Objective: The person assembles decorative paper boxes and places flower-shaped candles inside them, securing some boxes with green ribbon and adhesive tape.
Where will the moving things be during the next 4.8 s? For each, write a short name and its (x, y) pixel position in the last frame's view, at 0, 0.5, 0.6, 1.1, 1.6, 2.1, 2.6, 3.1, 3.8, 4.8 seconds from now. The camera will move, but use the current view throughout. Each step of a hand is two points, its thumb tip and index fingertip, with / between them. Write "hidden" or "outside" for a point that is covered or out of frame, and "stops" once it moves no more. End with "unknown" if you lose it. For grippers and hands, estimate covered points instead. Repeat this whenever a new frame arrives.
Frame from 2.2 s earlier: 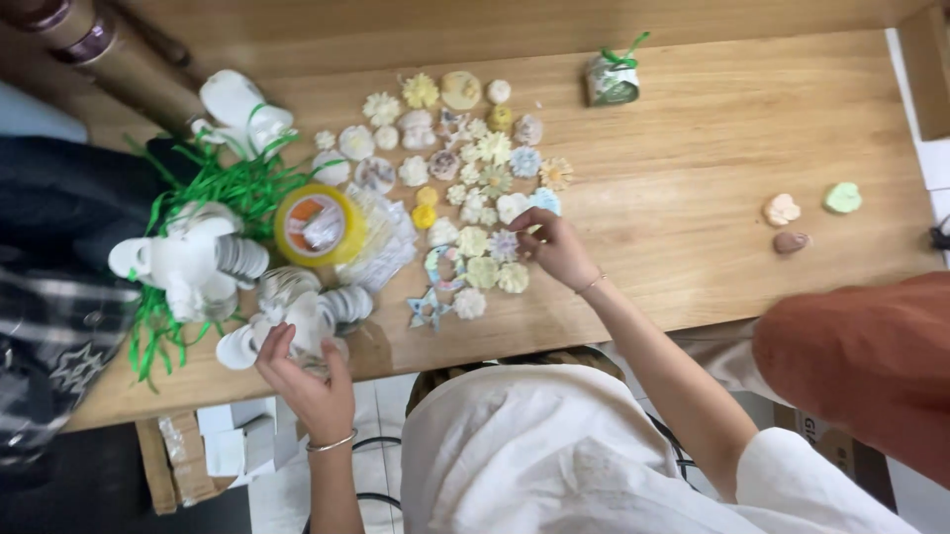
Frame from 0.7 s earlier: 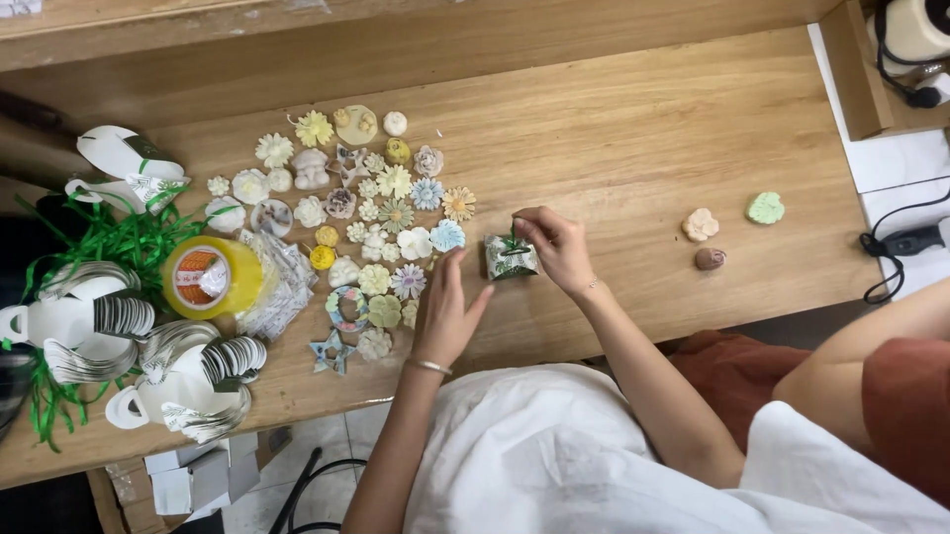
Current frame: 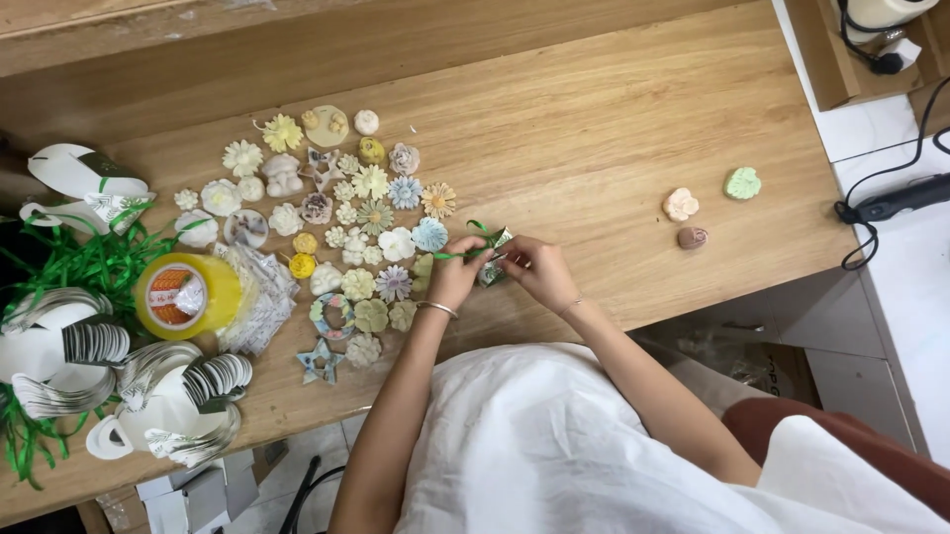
green and white paper gift box: (493, 261) (496, 260) (496, 259) (505, 254) (506, 246) (505, 241) (512, 239) (495, 239) (495, 239) (493, 249)
green ribbon: (475, 243) (486, 245) (484, 243) (492, 245) (492, 246) (494, 244) (609, 232) (472, 348) (46, 243) hidden
left hand: (493, 253)/(484, 247) (489, 259)/(487, 246) (492, 257)/(488, 248) (499, 253)/(480, 234) (501, 253)/(482, 233) (502, 251)/(481, 232) (502, 254)/(484, 235) (465, 326)/(462, 300) (42, 244)/(27, 257) (432, 326)/(421, 291)
right hand: (502, 263)/(503, 255) (497, 258)/(502, 249) (496, 261)/(504, 250) (503, 256)/(512, 244) (503, 255)/(513, 243) (511, 255)/(515, 253) (618, 196)/(619, 181) (473, 316)/(462, 304) (377, 285)/(374, 274) (498, 263)/(498, 233)

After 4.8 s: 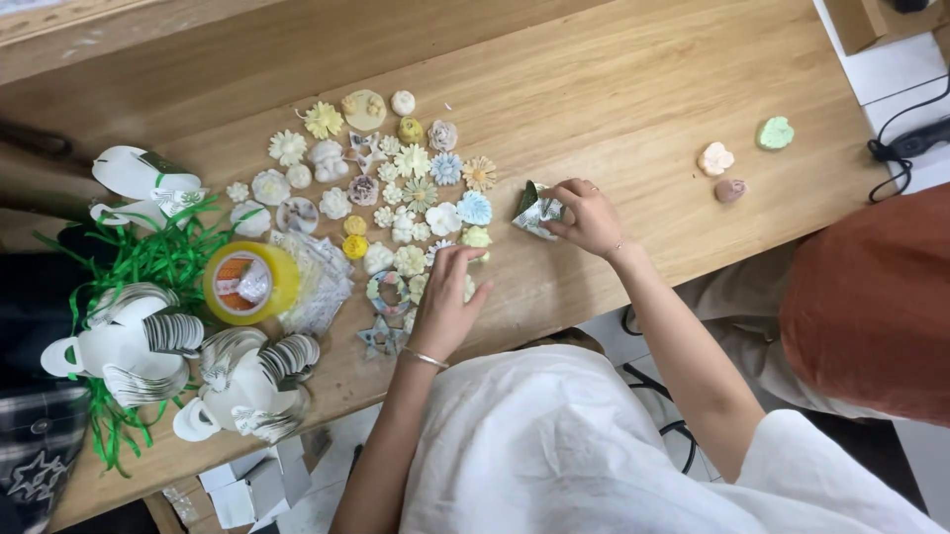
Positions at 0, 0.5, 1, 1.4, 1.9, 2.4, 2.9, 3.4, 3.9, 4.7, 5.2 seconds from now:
green and white paper gift box: (539, 212) (560, 254) (555, 250) (566, 250) (570, 234) (564, 231) (555, 236) (553, 237) (539, 252) stops
pink and white flower bouquet candle: hidden hidden hidden hidden hidden hidden (550, 238) (543, 246) (576, 230) (462, 287) (377, 297)
printed clear plastic bag: hidden hidden hidden hidden hidden hidden (547, 239) (544, 247) (575, 228) (460, 303) (383, 310)
left hand: (491, 285)/(479, 251) (572, 275)/(556, 220) (576, 275)/(557, 231) (567, 288)/(563, 231) (573, 270)/(559, 236) (572, 262)/(553, 234) (536, 267)/(525, 251) (536, 283)/(528, 223) (570, 251)/(530, 211) (459, 300)/(419, 259) (331, 313)/(333, 295)
right hand: (545, 225)/(544, 195) (562, 249)/(562, 234) (568, 244)/(569, 234) (591, 222)/(594, 218) (594, 216)/(602, 214) (572, 243)/(569, 236) (577, 246)/(579, 241) (550, 262)/(566, 229) (589, 245)/(582, 198) (482, 292)/(459, 260) (409, 292)/(389, 280)

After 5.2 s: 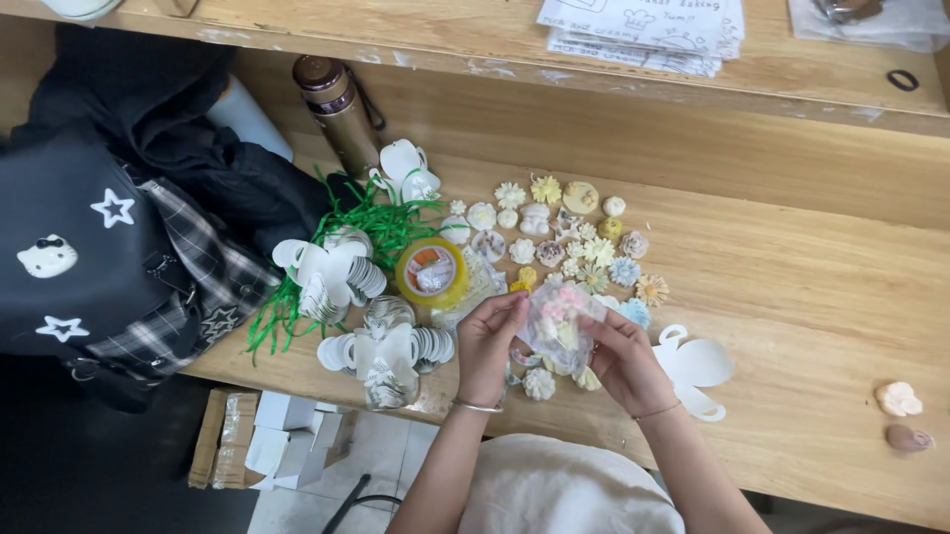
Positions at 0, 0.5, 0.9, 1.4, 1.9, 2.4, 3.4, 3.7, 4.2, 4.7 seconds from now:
pink and white flower bouquet candle: (560, 314) (544, 341) (530, 328) (532, 342) (528, 305) (454, 285) (605, 310) (587, 322) (599, 332) (657, 340)
printed clear plastic bag: (558, 326) (541, 347) (526, 324) (500, 341) (426, 351) (386, 407) (365, 432) (441, 437) (592, 449) (786, 463)
small yellow-green candle fragment: hidden hidden hidden hidden hidden hidden (450, 361) (450, 361) (524, 348) (640, 327)
left hand: (521, 306)/(525, 295) (542, 328)/(536, 317) (514, 301)/(513, 292) (510, 324)/(491, 304) (404, 333)/(397, 333) (348, 386)/(352, 393) (390, 361)/(408, 359) (462, 398)/(456, 386) (468, 380)/(450, 368) (619, 337)/(615, 321)
right hand: (589, 323)/(573, 307) (562, 331)/(572, 312) (588, 314)/(574, 302) (535, 348)/(539, 318) (533, 301)/(516, 294) (454, 290)/(435, 273) (618, 314)/(600, 297) (603, 318)/(586, 308) (641, 327)/(622, 310) (724, 338)/(689, 319)

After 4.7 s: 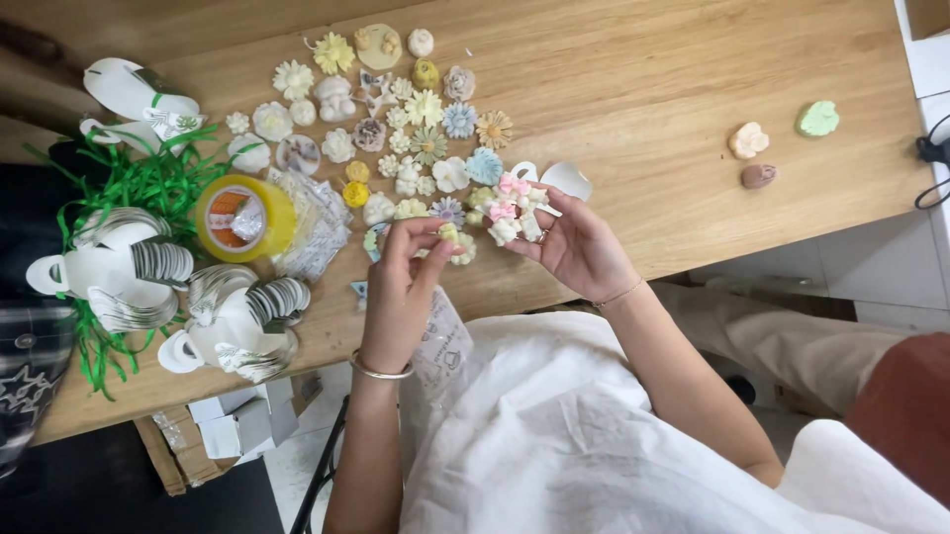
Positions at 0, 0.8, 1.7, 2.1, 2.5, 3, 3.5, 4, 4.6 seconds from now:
pink and white flower bouquet candle: (514, 206) (621, 174) (696, 148) (713, 142) (727, 145) (702, 150) stops
printed clear plastic bag: (441, 344) (441, 344) (441, 344) (441, 344) (614, 268) (621, 244) (474, 255) (375, 261) (333, 275)
small yellow-green candle fragment: (448, 233) (680, 181) hidden hidden hidden hidden hidden hidden hidden
left hand: (445, 242)/(438, 223) (653, 194)/(631, 195) (630, 221)/(598, 221) (629, 226)/(592, 231) (633, 206)/(600, 196) (608, 203)/(572, 193) (426, 240)/(410, 227) (403, 242)/(386, 240) (308, 236)/(305, 274)
right hand: (558, 192)/(521, 184) (671, 184)/(644, 147) (733, 139)/(724, 130) (735, 137)/(742, 125) (749, 145)/(775, 129) (632, 186)/(618, 200) (509, 194)/(505, 203) (393, 202)/(413, 156) (380, 261)/(384, 185)

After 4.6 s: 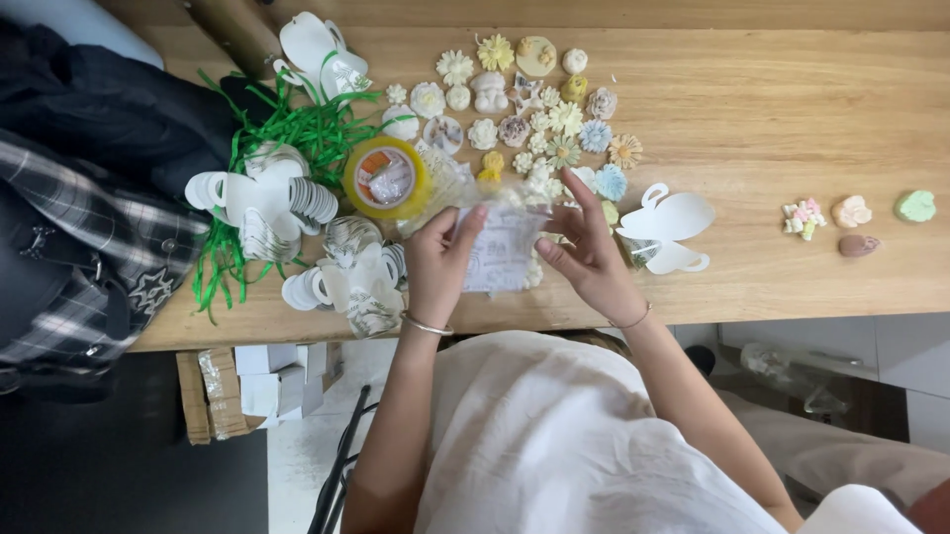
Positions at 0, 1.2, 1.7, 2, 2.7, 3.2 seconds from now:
green and white paper gift box: (663, 231) (663, 231) (663, 231) (663, 231) (663, 231) (725, 167)
printed clear plastic bag: (502, 248) (484, 230) (448, 180) (442, 201) (449, 187) (449, 187)
left hand: (472, 208)/(453, 243) (442, 219)/(432, 225) (404, 196)/(390, 182) (405, 198)/(391, 182) (369, 239)/(347, 220) (349, 285)/(340, 285)
right hand: (540, 245)/(563, 175) (524, 195)/(523, 196) (464, 138)/(472, 130) (427, 152)/(442, 133) (702, 207)/(710, 200) (750, 183)/(767, 178)

